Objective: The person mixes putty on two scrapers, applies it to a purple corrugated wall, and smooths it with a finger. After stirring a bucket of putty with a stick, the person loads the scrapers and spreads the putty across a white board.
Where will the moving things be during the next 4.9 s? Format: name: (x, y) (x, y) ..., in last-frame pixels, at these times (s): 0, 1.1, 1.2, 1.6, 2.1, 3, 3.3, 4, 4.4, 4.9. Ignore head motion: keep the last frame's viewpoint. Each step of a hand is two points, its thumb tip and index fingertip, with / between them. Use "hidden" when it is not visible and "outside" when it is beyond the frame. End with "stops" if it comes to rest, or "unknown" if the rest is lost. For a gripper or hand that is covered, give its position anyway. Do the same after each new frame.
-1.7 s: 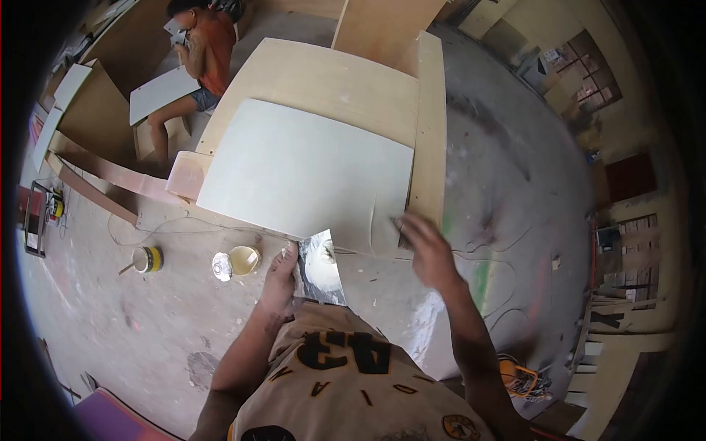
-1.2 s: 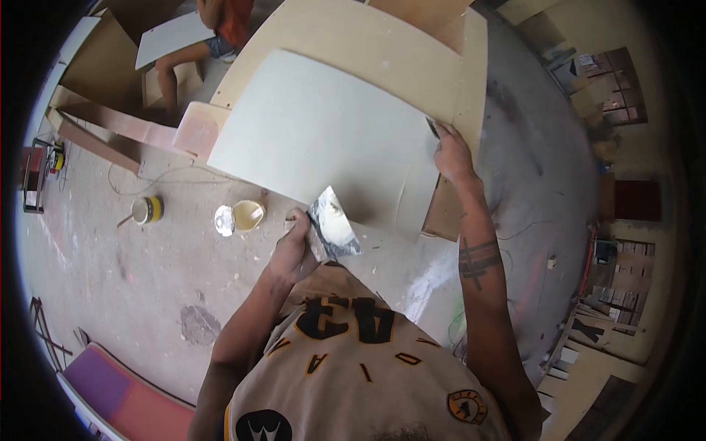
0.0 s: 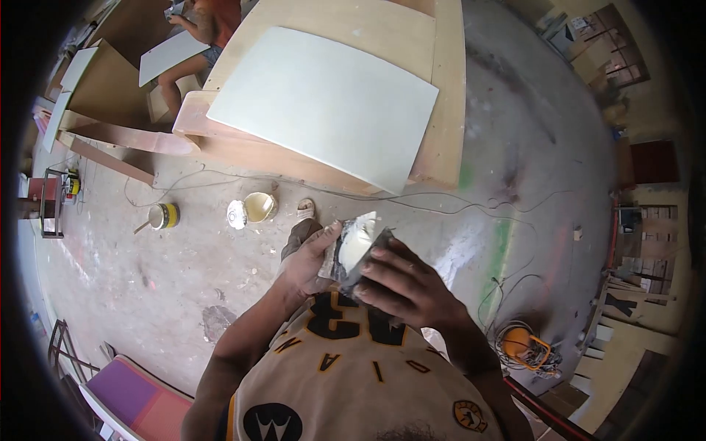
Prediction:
wide metal scraper loaded with putty: (353, 247) (309, 226) (323, 225) (363, 250) (375, 231) (321, 178) (338, 196) (341, 201) (346, 200) (365, 192)
dark metal putty scraper: (371, 262) (421, 213) (432, 216) (394, 249) (404, 238) (425, 105) (436, 92) (435, 89) (427, 88) (425, 97)
left hand: (333, 223)/(361, 228) (279, 207)/(309, 202) (293, 206)/(322, 203) (345, 223)/(366, 224) (375, 258)/(392, 234) (317, 191)/(330, 173) (316, 189)/(330, 188) (319, 188)/(337, 195) (320, 183)/(344, 184) (339, 185)/(351, 195)
right hand: (375, 303)/(360, 288) (444, 211)/(415, 207) (454, 222)/(426, 212) (390, 270)/(380, 253) (413, 228)/(396, 218) (439, 121)/(431, 96) (448, 103)/(441, 86) (440, 99)/(436, 82) (436, 101)/(433, 86) (440, 107)/(425, 90)

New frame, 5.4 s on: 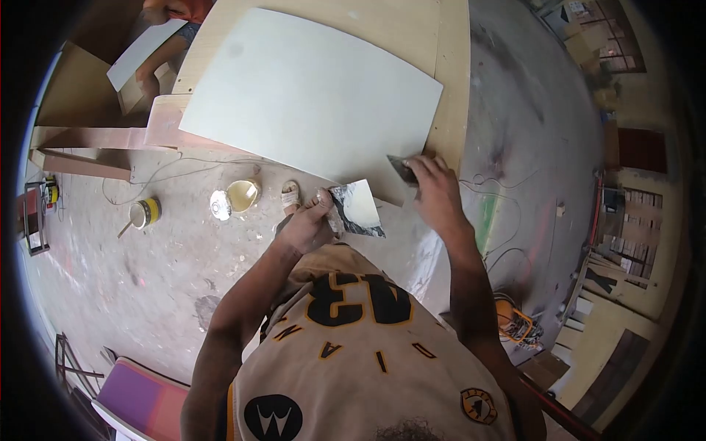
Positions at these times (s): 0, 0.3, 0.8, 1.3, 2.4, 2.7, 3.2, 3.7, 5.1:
wide metal scraper loaded with putty: (356, 208) (357, 208) (371, 216) (317, 198) (330, 222) (348, 273) (299, 287) stops
dark metal putty scraper: (402, 169) (399, 235) (373, 254) (434, 90) (422, 238) (370, 279) (417, 216) (384, 199) (409, 220)
left hand: (326, 194)/(348, 191) (325, 193)/(350, 188) (346, 200)/(371, 204) (284, 182)/(313, 180) (302, 203)/(333, 194) (331, 251)/(354, 251) (275, 270)/(297, 262) (285, 269)/(308, 262) (280, 270)/(302, 260)
right hand: (421, 188)/(410, 162) (422, 249)/(406, 227) (381, 284)/(364, 273) (447, 108)/(439, 82) (437, 258)/(425, 230) (370, 303)/(357, 297) (422, 223)/(423, 211) (391, 206)/(392, 195) (430, 224)/(410, 215)

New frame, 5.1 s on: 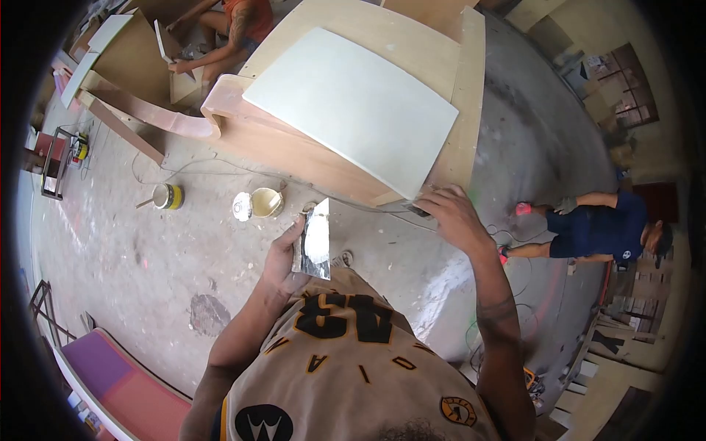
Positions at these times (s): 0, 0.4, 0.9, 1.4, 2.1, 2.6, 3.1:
wide metal scraper loaded with putty: (314, 240) (359, 250) (322, 218) (319, 167) (261, 104) (284, 147) (252, 56)
dark metal putty scraper: (419, 207) (374, 261) (446, 245) (465, 192) (465, 132) (464, 168) (447, 166)
left hand: (297, 217)/(318, 215) (346, 234)/(370, 238) (292, 192)/(323, 194) (301, 140)/(320, 144) (237, 93)/(257, 83) (251, 136)/(267, 124) (242, 34)/(256, 36)
right hand: (437, 213)/(421, 202) (373, 301)/(366, 291) (448, 258)/(446, 244) (470, 194)/(467, 193) (478, 126)/(471, 120) (469, 159)/(456, 158) (456, 157)/(449, 153)

